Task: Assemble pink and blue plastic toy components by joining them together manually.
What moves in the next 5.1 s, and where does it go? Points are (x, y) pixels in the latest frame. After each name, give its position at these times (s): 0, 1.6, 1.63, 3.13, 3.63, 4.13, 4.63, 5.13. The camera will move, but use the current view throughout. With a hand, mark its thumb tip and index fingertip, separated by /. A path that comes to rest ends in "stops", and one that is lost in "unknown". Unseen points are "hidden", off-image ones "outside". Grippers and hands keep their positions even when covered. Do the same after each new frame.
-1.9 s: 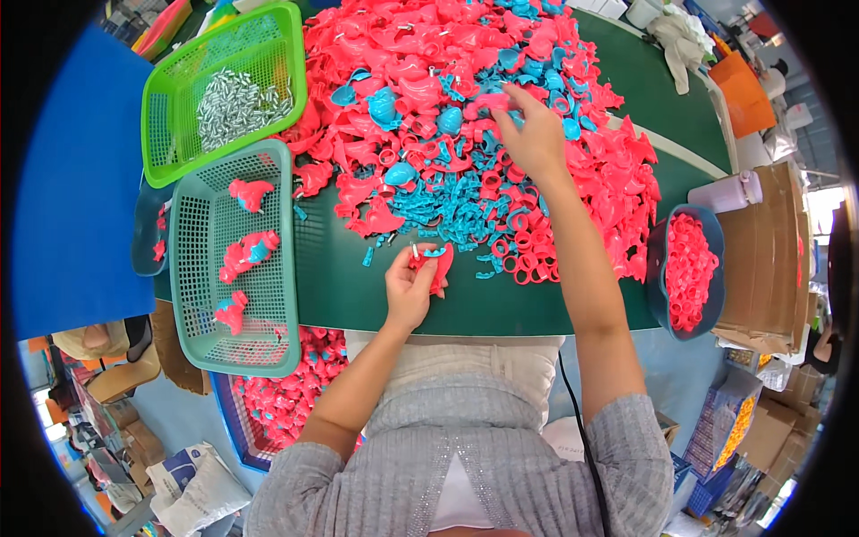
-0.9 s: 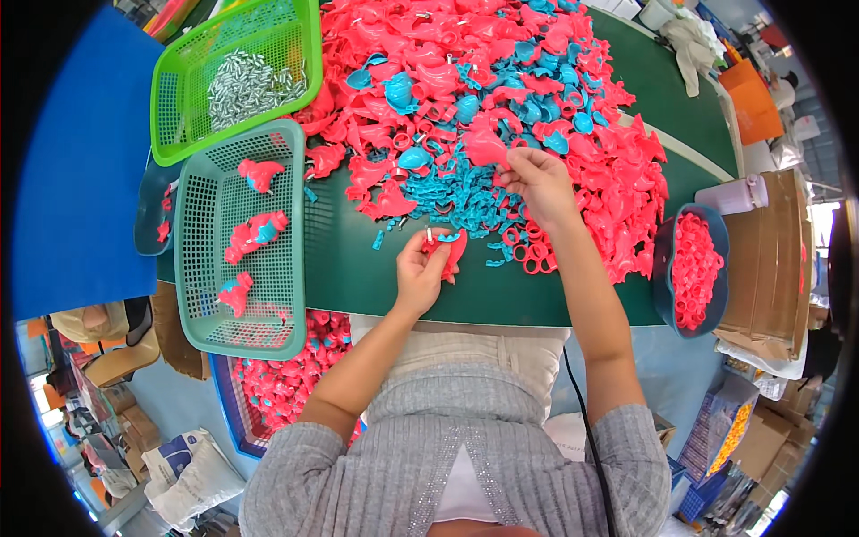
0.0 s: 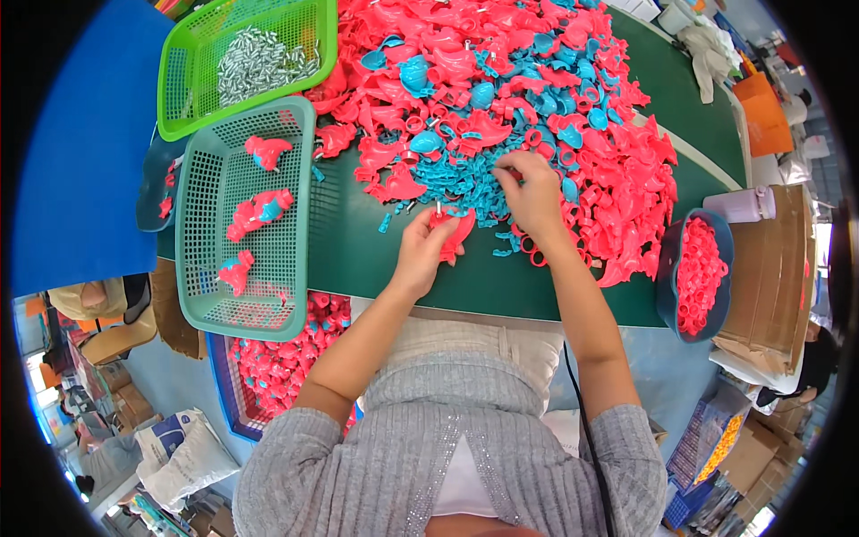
assembled pink and blue toy: hidden hidden hidden hidden hidden hidden (302, 321) (299, 341)
left hand: (455, 221)/(459, 214) (443, 222)/(446, 214) (443, 222)/(447, 214) (447, 240)/(428, 225) (347, 384)/(337, 379) (365, 381)/(347, 379) (311, 320)/(295, 315) (294, 335)/(300, 336)
right hand: (495, 180)/(500, 165) (621, 478)/(566, 508) (625, 468)/(569, 501) (676, 437)/(650, 457) (647, 484)/(623, 503) outside outside outside

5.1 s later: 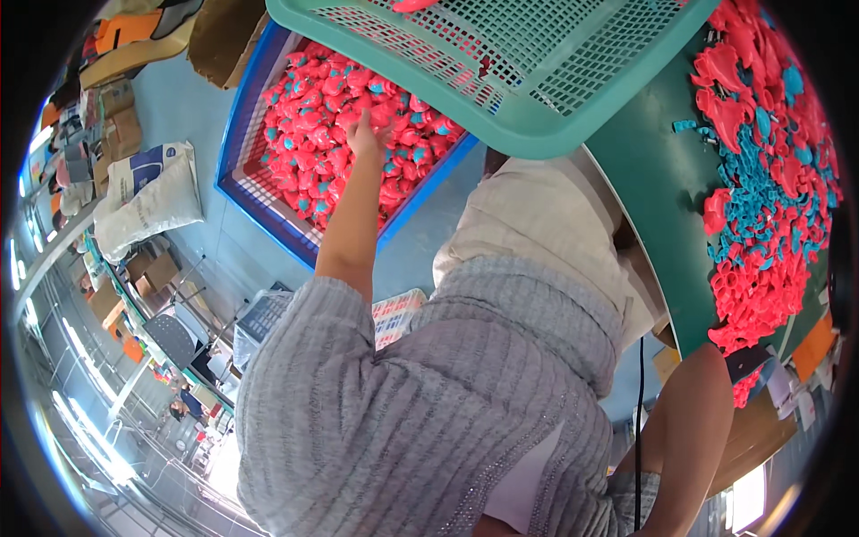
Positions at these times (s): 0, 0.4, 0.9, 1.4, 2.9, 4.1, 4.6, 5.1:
assembled pink and blue toy: (368, 118) (418, 157) (457, 219) (502, 230) (670, 277) (781, 323) (798, 309) (804, 295)
left hand: (366, 108)/(371, 113) (409, 130)/(430, 144) (454, 177)/(484, 208) (486, 179)/(533, 191) (643, 258)/(677, 252) (774, 334)/(795, 298) (792, 318)/(814, 286) (802, 295)/(815, 274)
right hand: outside outside outside outside (652, 375)/(688, 398) (758, 324)/(767, 359) (776, 306)/(784, 342) (783, 300)/(786, 333)

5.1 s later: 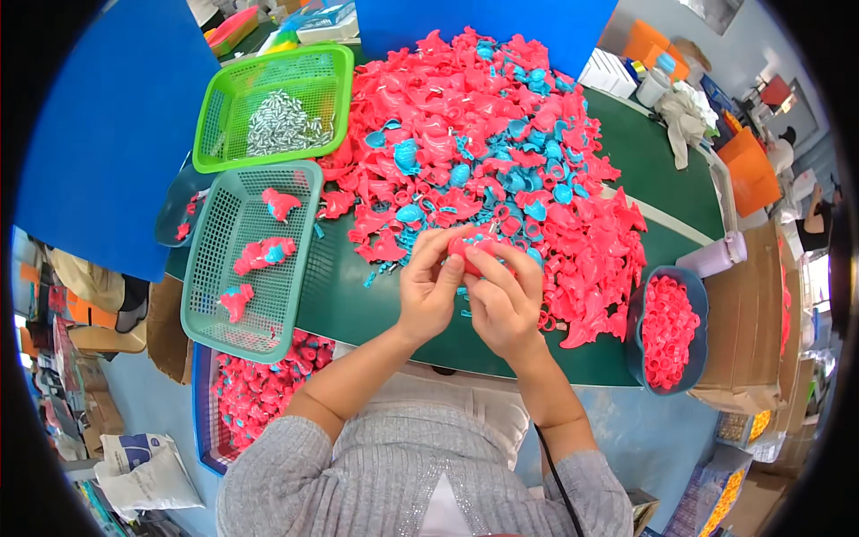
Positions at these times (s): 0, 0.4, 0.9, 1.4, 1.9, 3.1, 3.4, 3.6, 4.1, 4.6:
assembled pink and blue toy: (470, 251) (475, 244) (473, 244) (486, 244) (488, 243) (520, 232) stops
pink toy body shell with metal pin: hidden hidden hidden hidden hidden (435, 163) (461, 200) (472, 215) (418, 184) (430, 177)
left hand: (463, 255)/(468, 228) (463, 251)/(467, 223) (454, 243)/(463, 221) (468, 234)/(479, 218) (474, 235)/(481, 224) (447, 168)/(433, 156) (468, 201)/(449, 172) (481, 217)/(462, 184) (422, 168)/(412, 158) (429, 137)/(411, 124)
right hand: (468, 276)/(483, 284) (475, 267)/(494, 274) (471, 266)/(507, 220) (472, 268)/(494, 223) (475, 268)/(497, 221) (505, 248)/(532, 216) stops

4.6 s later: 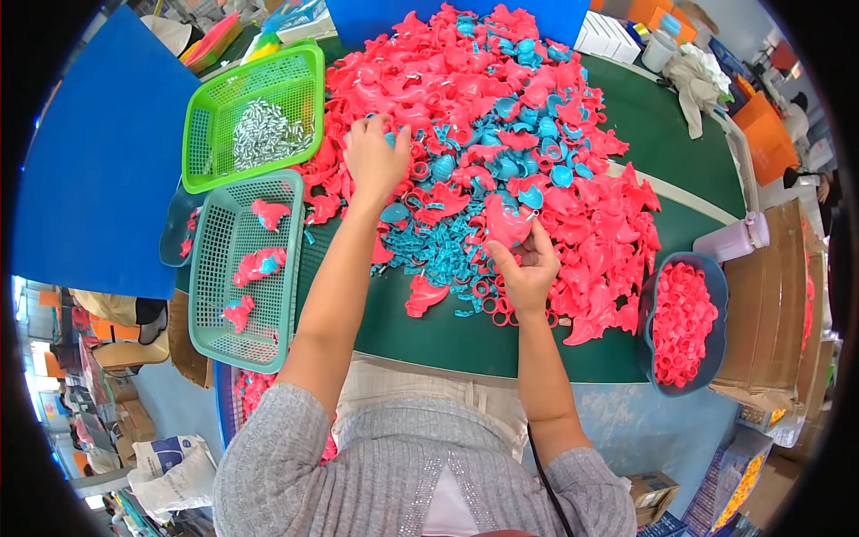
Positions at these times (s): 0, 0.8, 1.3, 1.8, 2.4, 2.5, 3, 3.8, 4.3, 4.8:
assembled pink and blue toy: (507, 223) (508, 224) (509, 228) (501, 229) (413, 280) (415, 290) (414, 321) hidden hidden hidden
pink toy body shell with metal pin: (413, 173) (432, 161) (438, 171) (408, 169) stops
left hand: (408, 130)/(387, 118) (408, 153)/(406, 142) (415, 159)/(413, 147) (438, 199)/(428, 175) (413, 292)/(405, 261) (410, 302)/(403, 271) (408, 338)/(404, 309) (293, 396)/(282, 387) (385, 335)/(372, 315) (442, 178)/(427, 167)
right hand: (491, 245)/(519, 210) (490, 249)/(520, 211) (491, 250)/(520, 212) (482, 253)/(515, 214) (449, 304)/(471, 231) (443, 312)/(450, 247) (428, 339)/(416, 298) (401, 269)/(389, 248) (472, 291)/(474, 278) (510, 311)/(512, 306)

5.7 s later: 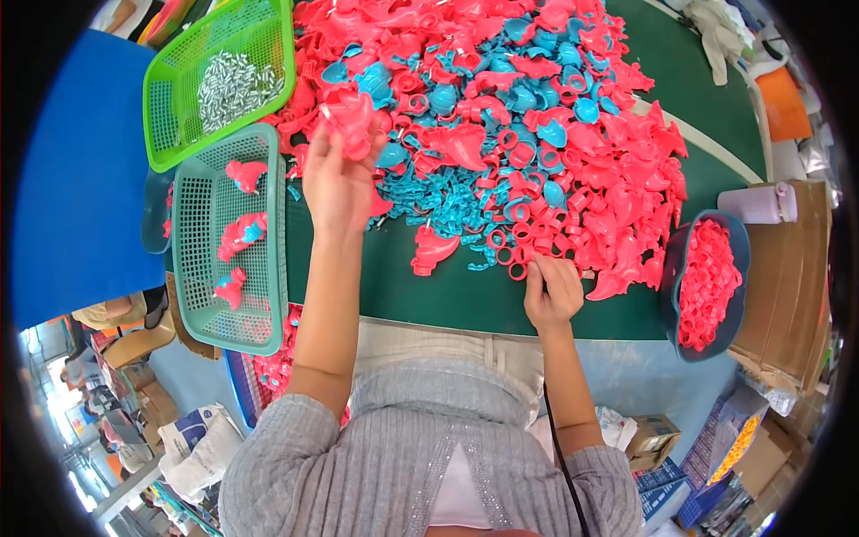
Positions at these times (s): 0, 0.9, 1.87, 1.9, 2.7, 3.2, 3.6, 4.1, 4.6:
pink toy body shell with metal pin: (349, 121) (435, 242) (456, 263) (456, 262) (434, 249) (446, 229) (460, 224) (377, 243) (394, 220)
small blue spine strip: hidden (475, 196) (464, 252) (463, 251) (437, 230) (443, 211) (454, 203) (364, 227) (370, 204)
blue oval belly piece: (554, 195) (554, 195) (554, 195) (554, 195) (553, 193) (563, 191) (394, 168) (379, 189) (371, 195)
left hand: (333, 132)/(336, 111) (423, 235)/(423, 220) (460, 263)/(464, 239) (459, 263)/(463, 239) (436, 246)/(437, 221) (446, 232)/(442, 204) (408, 207)/(449, 194) (337, 235)/(373, 222) (361, 209)/(374, 203)
right hand: (533, 261)/(538, 255) (478, 195)/(484, 187) (469, 263)/(479, 254) (468, 262)/(478, 252) (547, 206)/(555, 180) (557, 204)/(566, 184) (484, 245)/(477, 235) (402, 202)/(402, 184) (397, 204)/(400, 194)

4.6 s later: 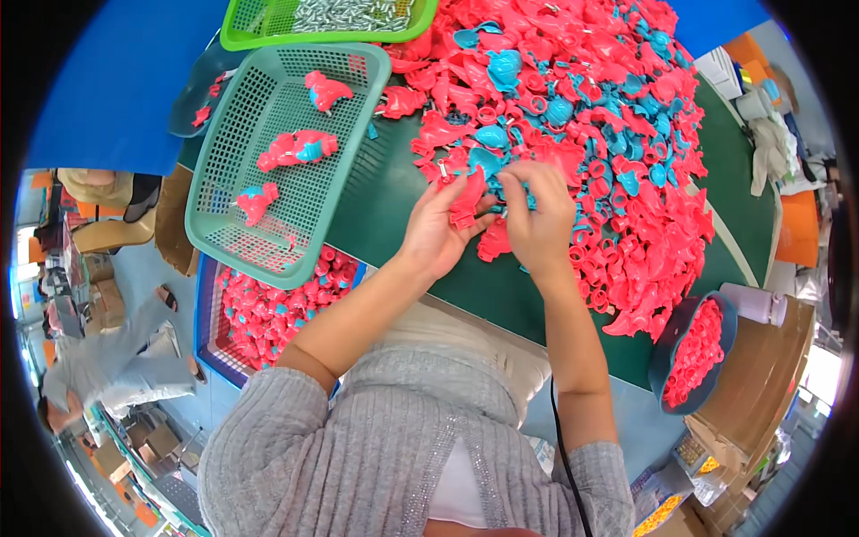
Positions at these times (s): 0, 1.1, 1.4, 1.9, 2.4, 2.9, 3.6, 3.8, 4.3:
pink toy body shell with metal pin: (466, 196) (556, 224) (553, 235) (561, 242) (537, 239) (512, 223) (548, 228) (546, 239) (559, 250)
small blue spine strip: (463, 172) (559, 210) (559, 218) (567, 230) (544, 219) (517, 201) (555, 209) (560, 217) (573, 226)
blue oval belly piece: (486, 164) (550, 236) (547, 243) (550, 255) (524, 241) (498, 222) (535, 231) (540, 237) (554, 246)
pink toy body shell: hidden hidden hidden hidden hidden (659, 195) (579, 236) (562, 248) (566, 257)
left hand: (455, 172)/(464, 172) (523, 199)/(561, 201) (523, 205)/(561, 209) (531, 213)/(570, 219) (503, 203)/(546, 215) (484, 190)/(522, 203) (518, 190)/(557, 204) (522, 195)/(561, 210) (535, 207)/(573, 218)
right hand: (500, 183)/(506, 175) (549, 255)/(549, 248) (551, 260)/(548, 254) (552, 272)/(558, 272) (583, 239)/(598, 228) (664, 218)/(666, 210) (559, 257)/(593, 223) (545, 270)/(576, 234) (549, 280)/(579, 242)

